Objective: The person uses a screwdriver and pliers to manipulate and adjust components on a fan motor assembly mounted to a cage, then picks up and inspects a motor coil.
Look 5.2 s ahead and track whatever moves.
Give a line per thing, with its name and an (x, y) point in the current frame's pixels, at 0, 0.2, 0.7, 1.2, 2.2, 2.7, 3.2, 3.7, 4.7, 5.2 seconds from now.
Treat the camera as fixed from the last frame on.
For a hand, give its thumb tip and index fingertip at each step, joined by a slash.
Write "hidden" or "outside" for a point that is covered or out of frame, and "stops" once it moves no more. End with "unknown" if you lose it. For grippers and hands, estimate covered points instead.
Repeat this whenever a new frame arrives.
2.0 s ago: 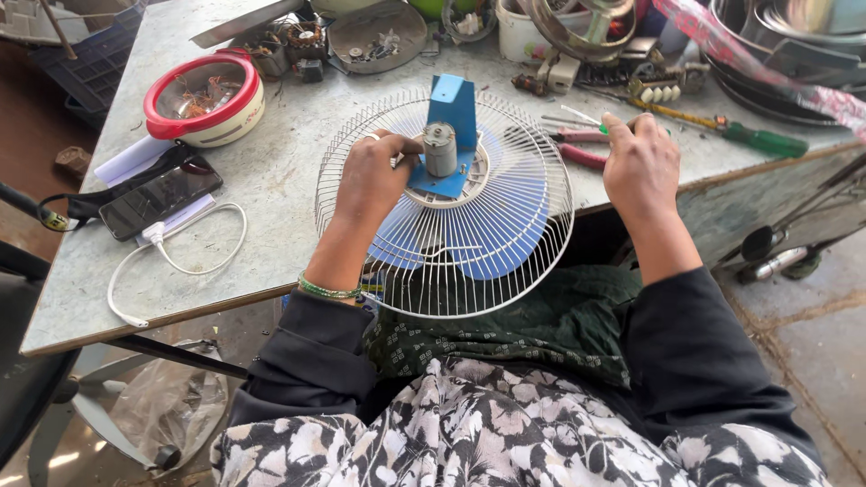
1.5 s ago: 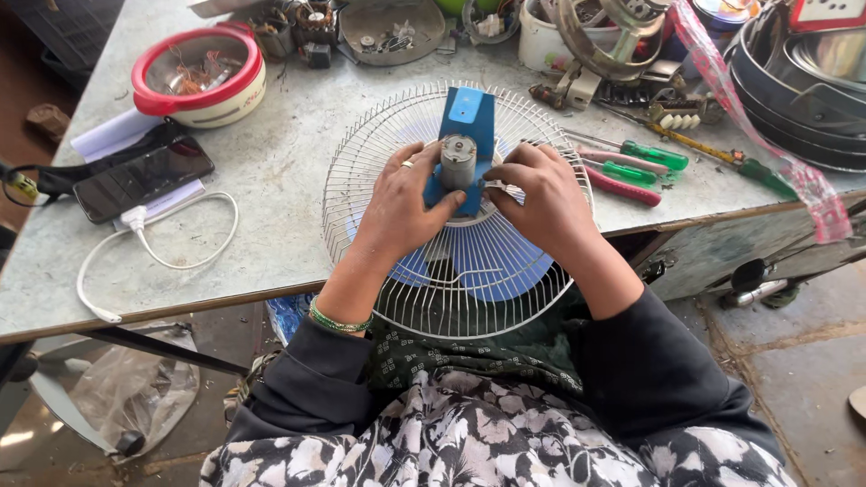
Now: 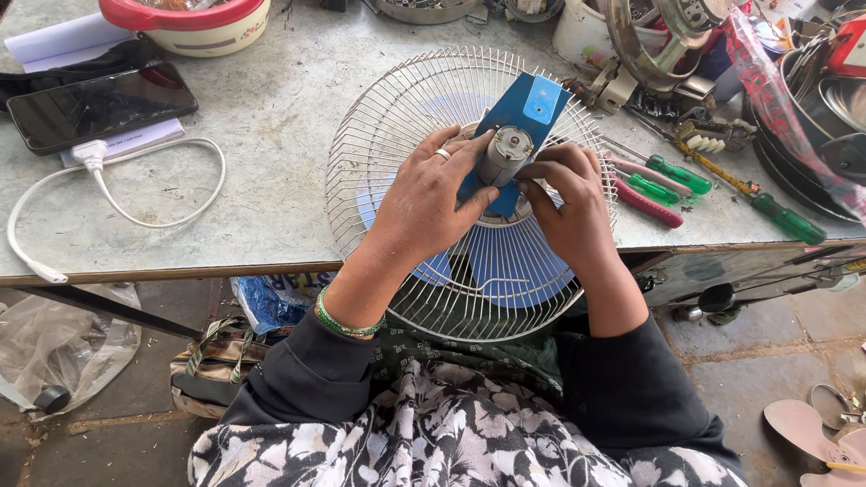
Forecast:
left hand: (493, 194)/(487, 133) (494, 194)/(486, 136) (493, 186)/(482, 136) (505, 270)/(498, 216) (472, 222)/(467, 218) stops

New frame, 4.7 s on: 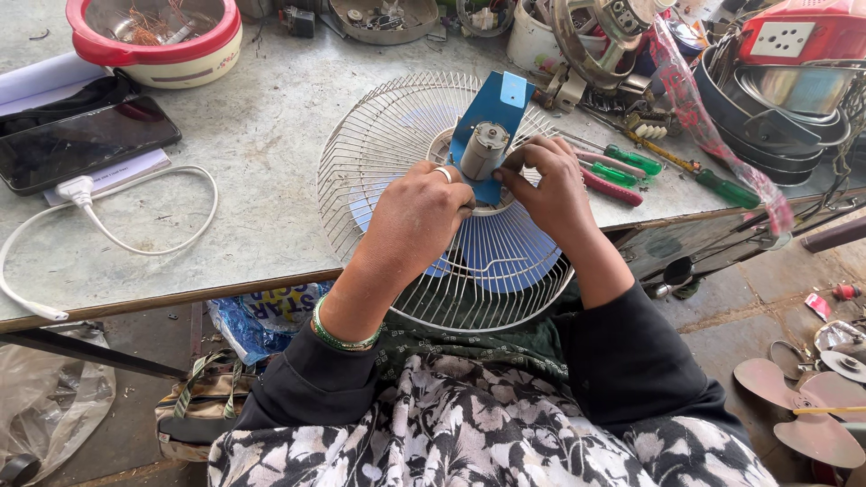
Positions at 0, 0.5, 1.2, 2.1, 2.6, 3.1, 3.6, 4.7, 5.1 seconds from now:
white wire fan cage with blue blades and motor: (463, 189) (461, 186) (462, 194) (471, 189) (490, 212) (525, 193) (533, 195) (491, 196) (479, 205)
left hand: (468, 213)/(464, 205) (470, 210)/(463, 205) (472, 207)/(463, 205) (473, 204)/(466, 191) (482, 229)/(444, 155) (489, 194)/(455, 114) (474, 174)/(462, 73) (434, 147)/(436, 110) (461, 178)/(456, 125)
right hand: (498, 178)/(507, 168) (500, 177)/(510, 165) (503, 173)/(509, 161) (548, 175)/(551, 148) (603, 243)/(604, 206) (607, 273)/(602, 223) (612, 284)/(616, 219) (584, 281)/(625, 217) (626, 240)/(638, 211)

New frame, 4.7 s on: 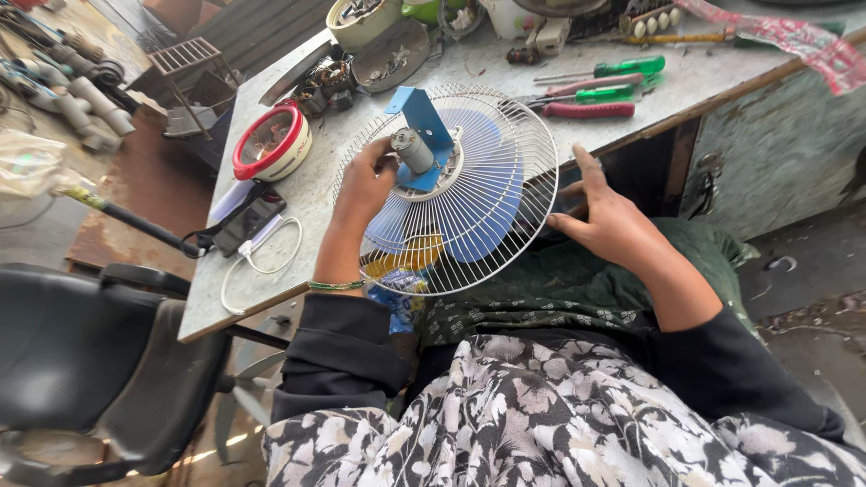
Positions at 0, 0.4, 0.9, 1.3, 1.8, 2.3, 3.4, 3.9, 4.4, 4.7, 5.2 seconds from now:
small green-handled screwdriver: (594, 95) (594, 95) (586, 89) (577, 59) (595, 63) stops
red-handled pliers: (566, 101) (566, 101) (566, 101) (566, 101) (544, 103) (556, 88) (432, 195) (427, 197) (427, 195) (407, 159) (366, 119)
left hand: (394, 165)/(390, 138) (405, 181)/(390, 145) (422, 196)/(390, 147) (423, 199)/(388, 152) (422, 196)/(384, 151) (419, 202)/(379, 157) (465, 245)/(474, 231) (470, 239)/(467, 220) (464, 223)/(445, 171) (456, 180)/(425, 118) (445, 146)/(408, 114)
right hand: (550, 223)/(583, 145) (590, 166)/(595, 133) (583, 100)/(586, 87) (575, 72)/(575, 55) (576, 84)/(572, 74) (631, 86)/(626, 68) (516, 204)/(492, 178) (489, 263)/(490, 186) (521, 225)/(472, 158) (479, 136)/(426, 115) (378, 113)/(364, 16)

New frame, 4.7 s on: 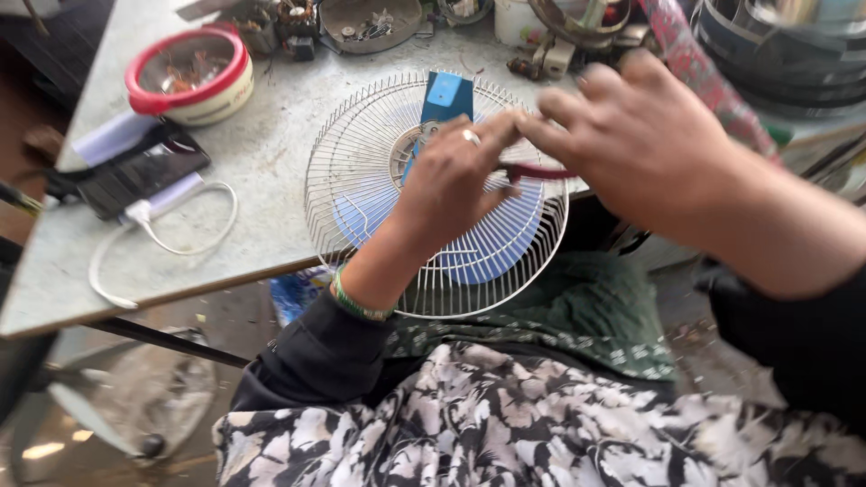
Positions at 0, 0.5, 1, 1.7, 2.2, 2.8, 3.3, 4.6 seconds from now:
red-handled pliers: (518, 162) (504, 102) (515, 108) (498, 67) (511, 98) (530, 86) (527, 85) (546, 83)
left hand: (518, 192)/(517, 110) (520, 150)/(487, 96) (526, 149)/(504, 82) (524, 130)/(506, 75) (547, 133)/(530, 91) (532, 119)/(538, 100) (535, 117)/(541, 101) (537, 163)/(550, 71)
right hand: (578, 154)/(526, 109) (534, 95)/outside (569, 10)/(499, 33) (471, 90)/outside (557, 32)/outside (499, 85)/outside (510, 85)/outside (541, 91)/(574, 15)

